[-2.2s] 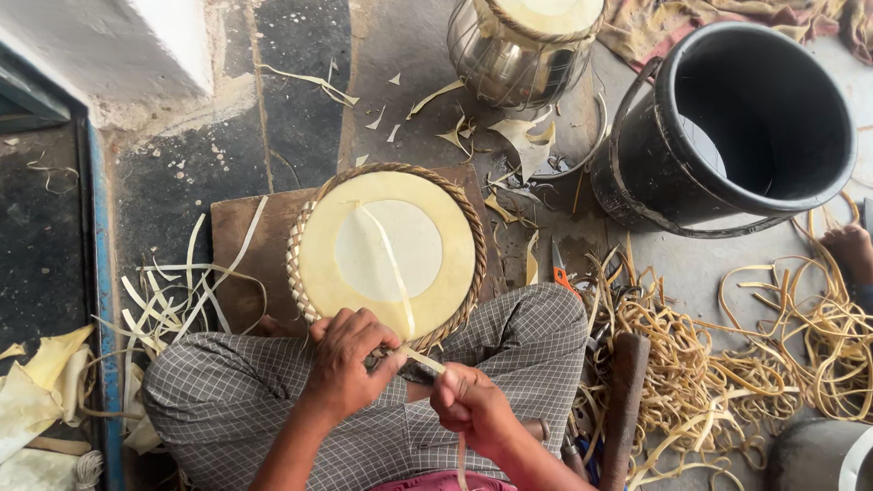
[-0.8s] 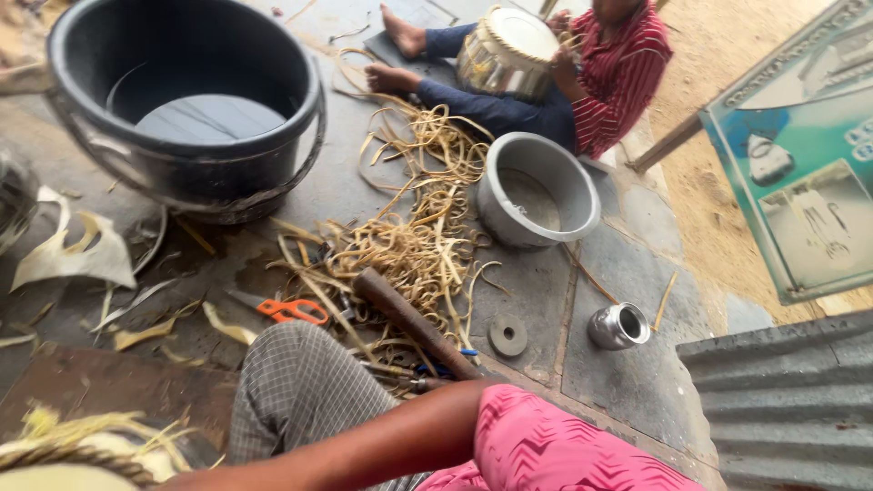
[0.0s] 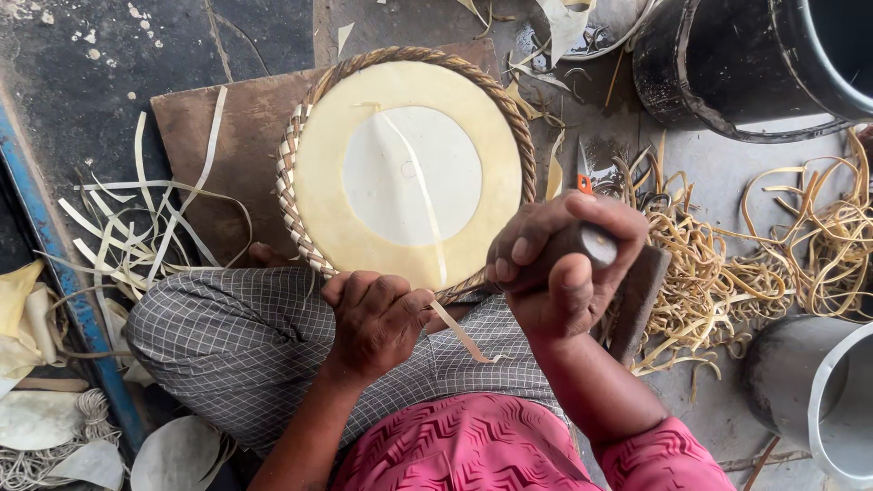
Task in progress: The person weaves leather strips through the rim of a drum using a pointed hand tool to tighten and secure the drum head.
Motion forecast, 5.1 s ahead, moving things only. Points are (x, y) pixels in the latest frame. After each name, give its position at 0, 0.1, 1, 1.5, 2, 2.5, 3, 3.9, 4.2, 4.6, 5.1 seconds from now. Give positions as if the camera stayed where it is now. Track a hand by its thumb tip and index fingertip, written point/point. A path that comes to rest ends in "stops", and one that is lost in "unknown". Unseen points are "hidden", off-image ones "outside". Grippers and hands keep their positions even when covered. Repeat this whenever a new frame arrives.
metal drum with cream head and braided rim: (406, 177) (402, 177) (396, 191) (414, 206) (399, 225) (399, 225) (399, 225) (397, 214) (395, 210) (396, 207) (386, 213)
wooden-handled awl: (573, 251) (568, 254) (528, 353) (473, 352) (477, 398) (443, 333) (443, 333) (453, 340) stops
pale leather lacing strip: (423, 191) (423, 191) (423, 191) (423, 191) (472, 270) (520, 349) (497, 366) (440, 347) (440, 342) stops
pale leather lacing strip: (461, 331) (459, 331) (460, 340) (453, 333) (484, 369) (432, 340) (432, 340) hidden hidden hidden hidden
left hand: (439, 309)/(430, 296) (442, 312)/(429, 298) (429, 306)/(427, 302) (427, 319)/(424, 303) (466, 349)/(468, 333) (518, 394)/(497, 365) (505, 391)/(495, 390) (399, 284)/(383, 295) (403, 285)/(388, 296) (408, 285)/(394, 295) (420, 283)/(404, 291)
right hand: (579, 281)/(582, 212) (580, 290)/(580, 220) (544, 377)/(523, 327) (481, 366)/(474, 317) (512, 331)/(479, 340) (542, 364)/(540, 351) (506, 376)/(508, 314) (444, 369)/(448, 318) (443, 367)/(447, 314) (443, 364)/(447, 310) (443, 366)/(443, 319)

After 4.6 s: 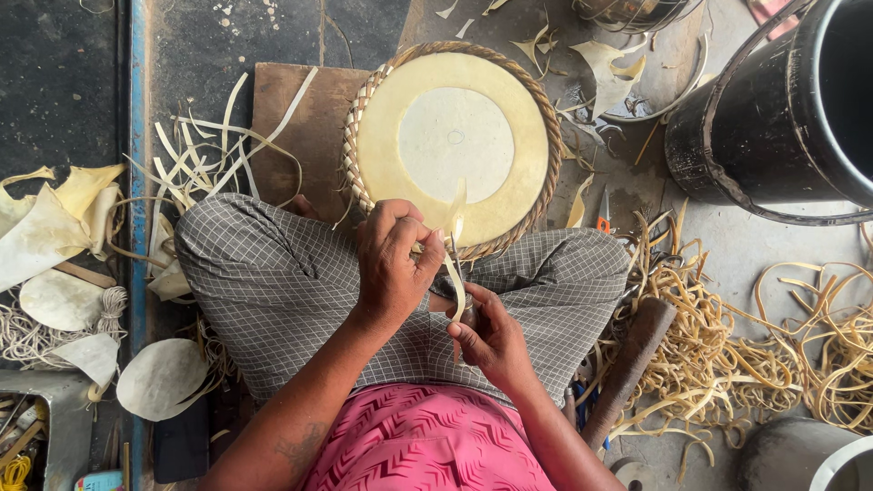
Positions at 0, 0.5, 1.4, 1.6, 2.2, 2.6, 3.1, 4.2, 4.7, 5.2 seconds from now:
metal drum with cream head and braided rim: (452, 150) (443, 152) (446, 146) (448, 140) (455, 135) (461, 132) (446, 120) (441, 93) (454, 120) (474, 150)
wooden-handled awl: (465, 300) (463, 303) (500, 356) (500, 356) (500, 356) (535, 367) (518, 256) (474, 182) (475, 234) (483, 283)
pale leather lacing strip: (457, 284) (454, 287) (455, 269) (467, 277) (463, 271) (498, 330) (433, 41) (587, 149) stops
pale leather lacing strip: hidden hidden (461, 304) (459, 296) (457, 283) (463, 291) hidden (596, 60) (540, 229) (525, 291)
left hand: (440, 237)/(427, 239) (450, 237)/(436, 238) (447, 251)/(441, 246) (448, 245)/(439, 238) (442, 254)/(448, 242) (455, 237)/(452, 229) (463, 77)/(429, 92) (470, 103)/(442, 90) (477, 172)/(468, 156) (485, 234)/(477, 233)
right hand: (450, 327)/(463, 286) (450, 329)/(457, 293) (479, 292)/(475, 289) (491, 303)/(485, 307) (465, 278)/(462, 295) (535, 354)/(530, 331) (528, 292)/(529, 254) (479, 206)/(480, 174) (461, 281)/(486, 225) (552, 330)/(534, 328)

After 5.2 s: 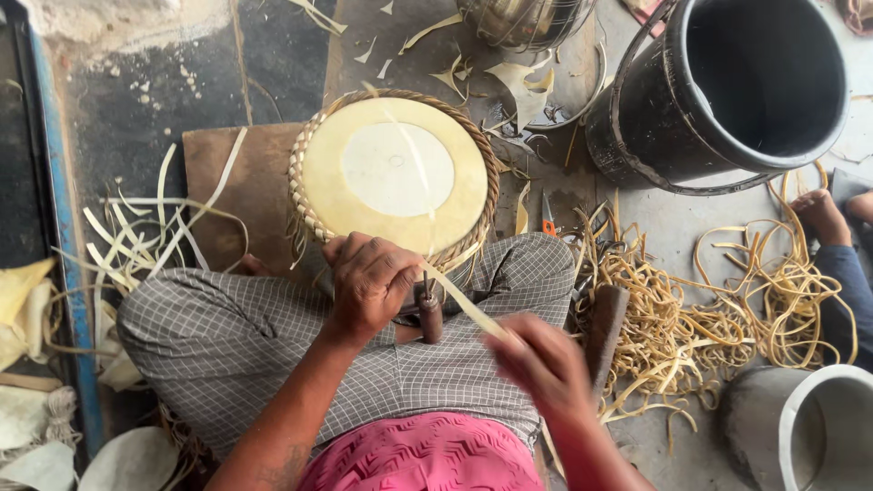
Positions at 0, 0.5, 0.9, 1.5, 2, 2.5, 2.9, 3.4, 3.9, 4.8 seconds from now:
metal drum with cream head and braided rim: (394, 191) (401, 210) (399, 202) (395, 198) (400, 191) (404, 189) (400, 186) (400, 186) (401, 177) (389, 168)
wooden-handled awl: (430, 308) (430, 308) (430, 308) (430, 308) (430, 308) (430, 308) (430, 308) (430, 308) (430, 308) (433, 267)
pale leather lacing strip: (471, 308) (432, 270) (427, 251) (451, 249) (450, 242) (418, 218) (433, 231) (430, 231) (422, 228) hidden
left hand: (424, 263)/(416, 264) (427, 277)/(426, 259) (431, 275)/(429, 270) (423, 263)/(424, 258) (428, 260)/(423, 259) (427, 253)/(421, 253) (426, 253)/(424, 245) (426, 254)/(425, 251) (418, 248)/(417, 252) (432, 181)/(420, 173)
right hand: (504, 340)/(488, 342) (447, 275)/(445, 267) (455, 264)/(462, 241) (448, 237)/(461, 189) (444, 229)/(452, 187) (444, 227)/(449, 188) (444, 227)/(447, 188) (440, 224)/(449, 185) (439, 247)/(442, 240) (457, 257)/(425, 232)

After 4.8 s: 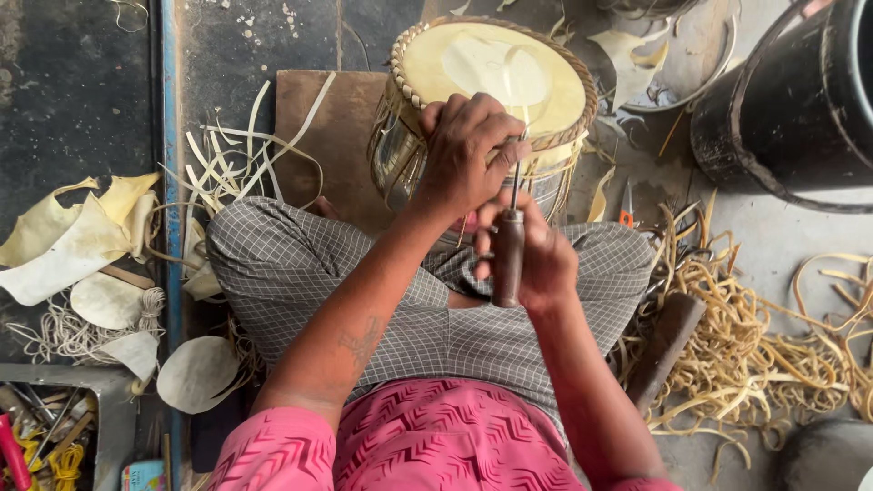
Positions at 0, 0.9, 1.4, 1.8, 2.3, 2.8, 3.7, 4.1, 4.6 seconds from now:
metal drum with cream head and braided rim: (484, 123) (479, 144) (482, 139) (494, 123) (483, 116) (470, 119) (480, 103) (475, 154) (476, 175)
wooden-handled awl: (510, 239) (533, 367) (517, 360) (517, 360) (531, 359) (540, 202) (510, 239) (498, 291) (498, 295)
pale leather lacing strip: (516, 79) (516, 79) (516, 79) (516, 79) (516, 79) (516, 79) (516, 79) (536, 162) (573, 309)
pale leather lacing strip: hidden (528, 233) (510, 213) (522, 229) (509, 203) (509, 203) (511, 272) (512, 303) hidden
left hand: (528, 145)/(516, 134) (499, 201)/(498, 194) (500, 214)/(497, 187) (509, 198)/(517, 190) (499, 134)/(492, 105) (512, 140)/(475, 98) (504, 148)/(488, 140) (484, 258)/(492, 255) (490, 242)/(483, 240)
right hand: (538, 233)/(507, 200) (533, 384)/(522, 359) (501, 231)/(518, 234) (509, 256)/(522, 266) (526, 380)/(525, 343) (529, 226)/(544, 181) (532, 232)/(490, 222) (503, 285)/(488, 291) (572, 326)/(566, 322)

